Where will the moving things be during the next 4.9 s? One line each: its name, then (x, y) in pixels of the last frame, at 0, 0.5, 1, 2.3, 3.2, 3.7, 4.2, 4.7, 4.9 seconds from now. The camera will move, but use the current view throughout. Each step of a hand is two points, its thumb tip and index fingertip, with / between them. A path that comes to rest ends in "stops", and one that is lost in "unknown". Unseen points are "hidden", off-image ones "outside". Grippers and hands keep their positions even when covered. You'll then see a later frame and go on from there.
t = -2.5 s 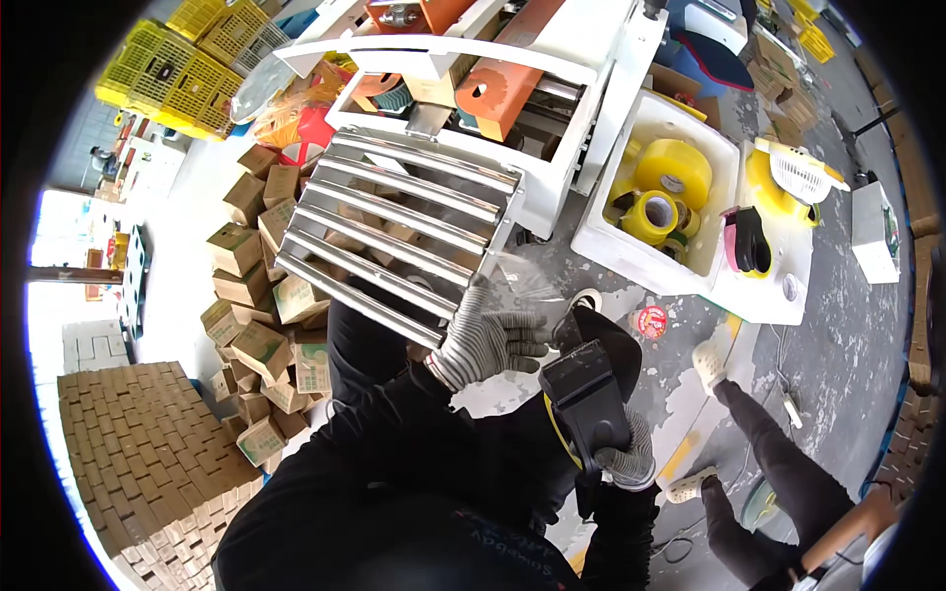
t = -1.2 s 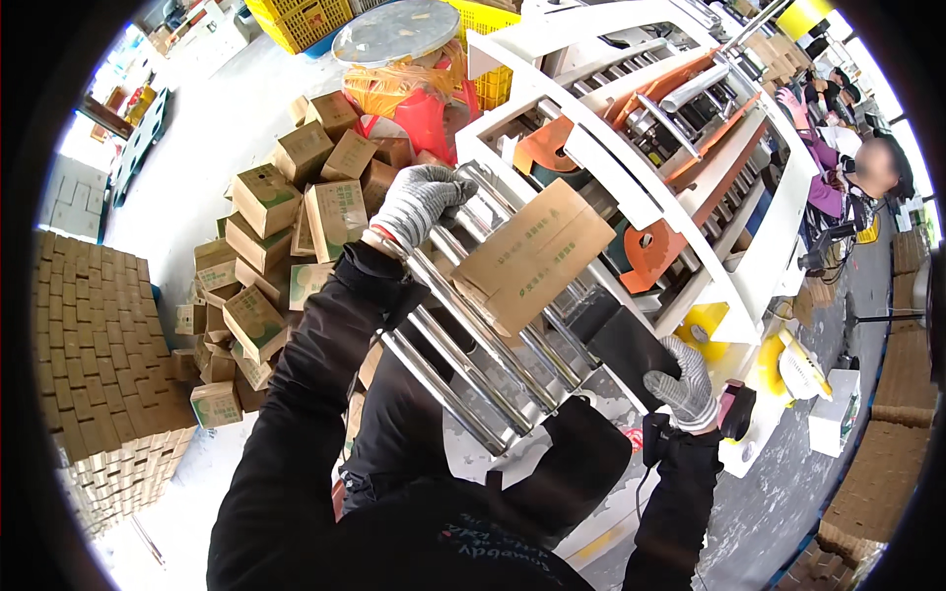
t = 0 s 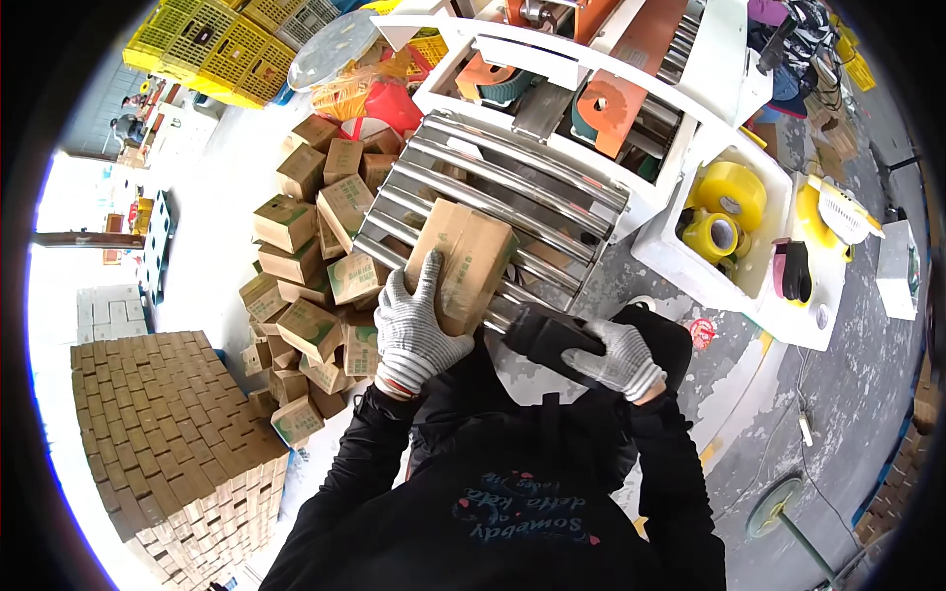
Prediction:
black tape dispenser with yellow roll: (553, 340) (524, 301) (614, 337) (535, 311) (593, 209) (536, 325) (549, 308) (521, 349) (509, 349)
brown cardboard box with green print: (460, 264) (462, 243) (250, 299) hidden hidden hidden hidden hidden hidden
brown cardboard box with green print: hidden hidden hidden (488, 150) (488, 150) (460, 255) (460, 246) (271, 322) (279, 303)
left hand: (464, 336)/(432, 254) (484, 285)/(433, 226) (276, 314)/(227, 294) (477, 260)/(485, 260) (485, 163)/(454, 136) (475, 323)/(437, 248) (500, 281)/(448, 222) (301, 322)/(249, 293) (280, 299)/(232, 289)
right hand: (568, 355)/(577, 334) (527, 305)/(556, 294) (628, 341)/(625, 353) (552, 329)/(577, 306) (606, 210)/(609, 210) (556, 332)/(571, 318) (542, 301)/(562, 281) (528, 352)/(547, 351) (514, 356)/(537, 349)

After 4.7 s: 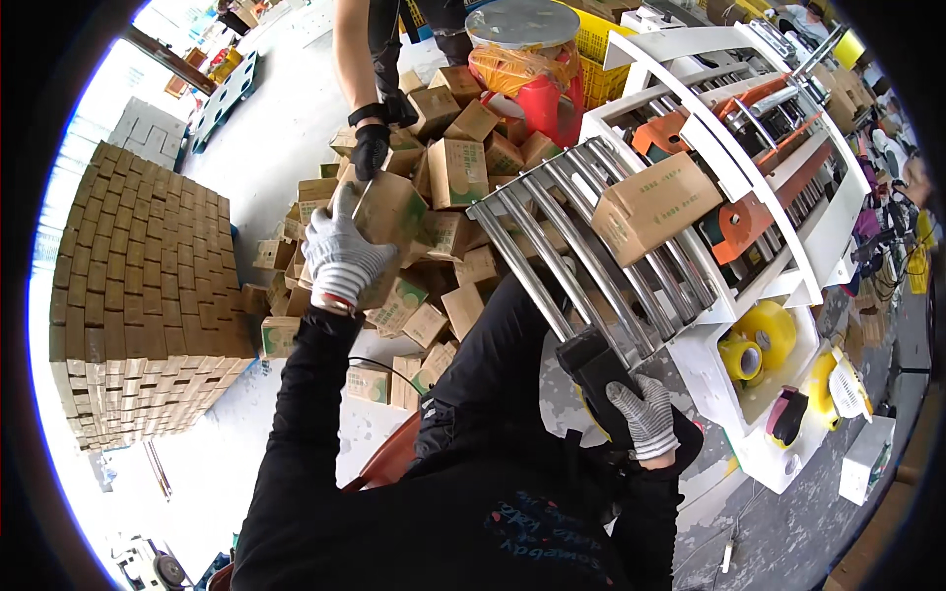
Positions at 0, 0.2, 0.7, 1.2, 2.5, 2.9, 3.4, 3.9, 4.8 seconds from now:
black tape dispenser with yellow roll: (600, 380) (591, 376) (619, 389) (741, 308) (626, 360) (656, 347) (634, 358) (643, 389) (559, 412)
brown cardboard box with green print: (378, 229) (375, 215) outside outside outside outside outside hidden hidden
brown cardboard box with green print: (656, 205) (656, 205) (656, 205) (656, 205) (613, 276) (574, 162) (467, 50) hidden hidden
left hand: (398, 247)/(360, 187) (374, 211)/(328, 171) (599, 334)/(605, 333) (626, 130)/(632, 135) (608, 326)/(602, 255) (587, 189)/(538, 117) (482, 68)/(422, 36) (633, 329)/(635, 333) (545, 360)/(546, 363)
right hand: (611, 385)/(615, 391) (600, 384)/(609, 386) (623, 413)/(640, 397) (749, 325)/(754, 326) (638, 367)/(651, 363) (672, 347)/(658, 353) (635, 376)/(639, 369) (642, 418)/(653, 404) (559, 458)/(581, 407)

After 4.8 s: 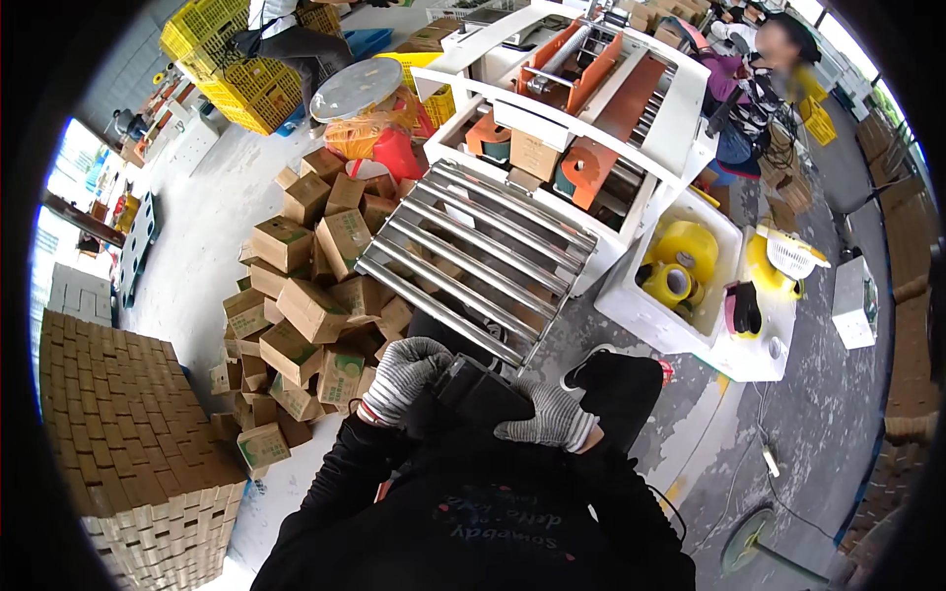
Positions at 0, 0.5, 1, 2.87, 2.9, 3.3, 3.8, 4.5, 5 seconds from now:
black tape dispenser with yellow roll: (482, 396) (471, 388) (577, 235) (515, 354) (510, 354) (461, 353) (494, 333) (570, 254) (511, 323)
brown cardboard box with green print: (537, 151) (537, 151) (537, 151) (459, 291) (448, 291) (263, 297) (308, 310) stops
brown cardboard box with green print: hidden hidden hidden (484, 197) (484, 197) (484, 197) (484, 197) (482, 259) (445, 306)
left hand: (446, 356)/(449, 359) (430, 348)/(434, 349) (442, 159)/(448, 158) (458, 311)/(418, 249) (449, 317)/(402, 255) (293, 290)/(256, 265) (448, 294)/(457, 293) (452, 227)/(448, 234) (437, 306)/(403, 263)
right hand: (497, 433)/(504, 386) (489, 427)/(502, 383) (591, 261)/(600, 239) (507, 335)/(527, 335) (510, 340)/(528, 345) (470, 371)/(481, 350) (506, 355)/(519, 328) (584, 253)/(588, 255) (525, 326)/(540, 319)

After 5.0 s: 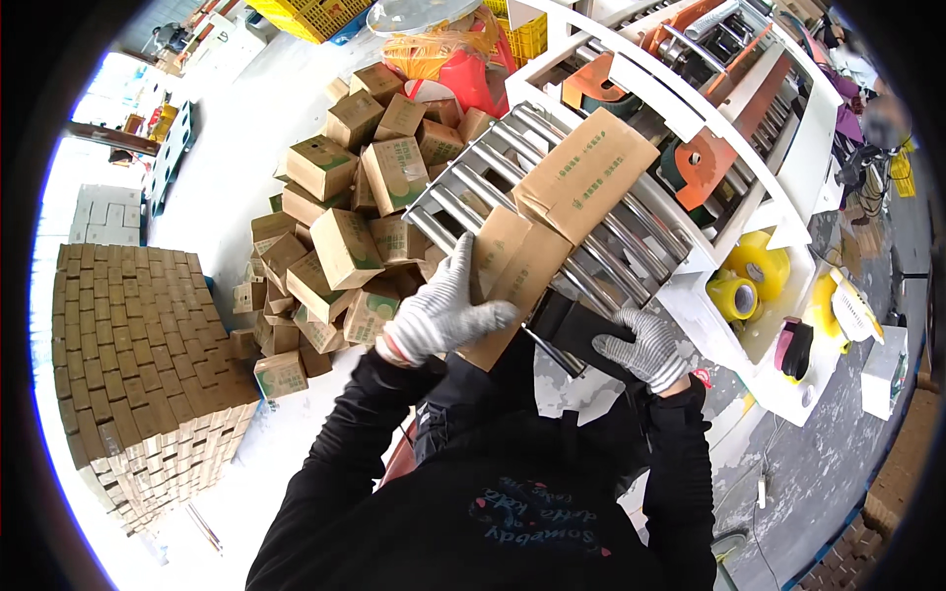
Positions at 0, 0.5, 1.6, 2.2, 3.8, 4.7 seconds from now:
black tape dispenser with yellow roll: (579, 331) (585, 352) (550, 381) (679, 293) (573, 338) (562, 349)
brown cardboard box with green print: (506, 281) (501, 278) (277, 244) stops
brown cardboard box with green print: (585, 174) (585, 174) (585, 174) (585, 174) (513, 266) (308, 266)
left hand: (500, 299)/(466, 233) (513, 312)/(464, 247) (510, 328)/(520, 320) (491, 134)/(500, 137) (528, 306)/(496, 225) (523, 283)/(531, 284)
right hand: (596, 343)/(611, 332) (589, 360)/(614, 350) (560, 415)/(578, 379) (694, 314)/(704, 309) (575, 333)/(589, 333) (582, 386)/(593, 355)

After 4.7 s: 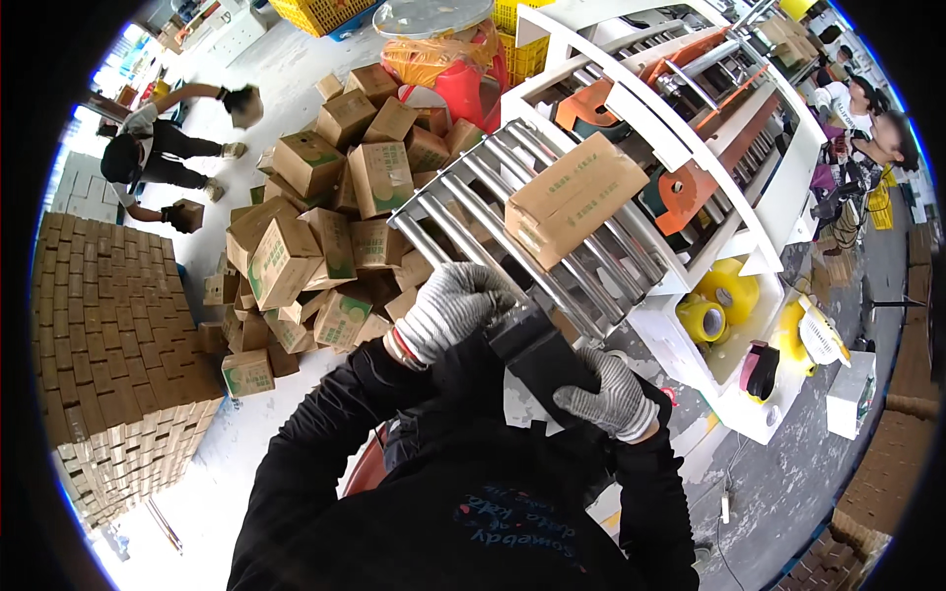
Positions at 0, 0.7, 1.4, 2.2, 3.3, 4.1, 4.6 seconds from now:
black tape dispenser with yellow roll: (541, 359) (636, 280) (551, 371) (557, 353) (564, 392) (646, 273) (617, 302)
brown cardboard box with green print: (575, 199) (552, 219) (525, 291) (531, 276) hidden hidden hidden
brown cardboard box with green print: hidden hidden hidden hidden (596, 184) (571, 211) (573, 222)
left hand: (507, 293)/(515, 294) (511, 204)/(502, 205) (501, 352)/(499, 274) (529, 330)/(518, 248) (528, 326)/(534, 327) (533, 197)/(521, 197) (519, 218)/(506, 222)
right hand: (561, 395)/(571, 366) (658, 297)/(658, 298) (564, 390)/(577, 375) (565, 348)/(584, 337) (570, 425)/(584, 398) (660, 287)/(660, 285) (624, 318)/(628, 308)

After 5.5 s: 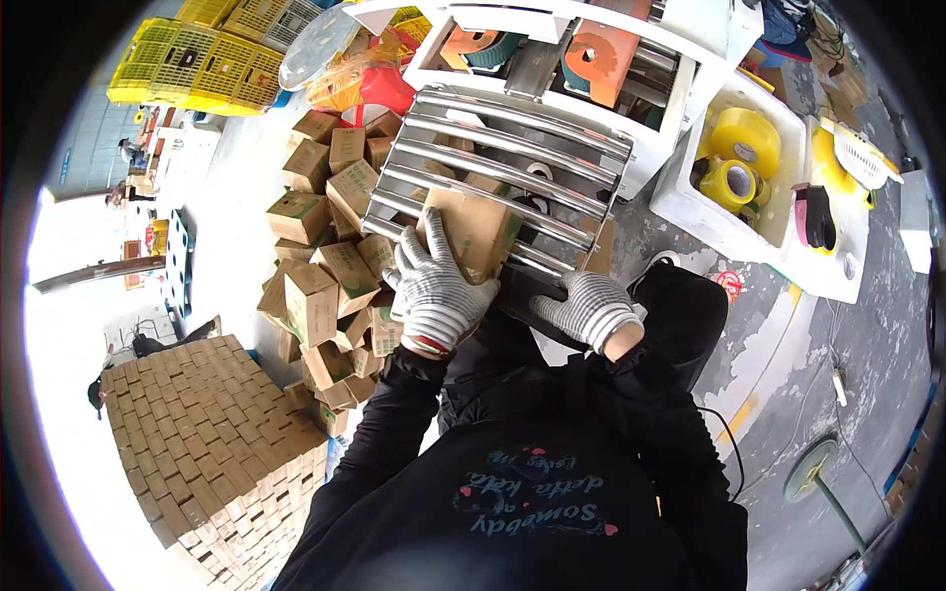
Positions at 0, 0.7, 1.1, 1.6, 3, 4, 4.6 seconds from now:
black tape dispenser with yellow roll: (532, 301) (501, 317) (520, 345) (579, 259) (541, 280) (565, 301) (613, 316)
brown cardboard box with green print: (469, 228) (244, 303) (266, 263) stops
brown cardboard box with green print: hidden hidden (420, 90) (420, 90) (431, 222) (316, 294) hidden
left hand: (493, 272)/(429, 210) (264, 301)/(223, 299) (441, 308)/(463, 291) (421, 189)/(429, 184) (481, 288)/(434, 207) (426, 300)/(349, 237) (428, 306)/(419, 285)
right hand: (543, 302)/(571, 292) (504, 350)/(504, 318) (530, 387)/(532, 339) (608, 293)/(619, 251) (553, 285)/(575, 267) (569, 287)/(591, 291) (614, 347)/(610, 324)

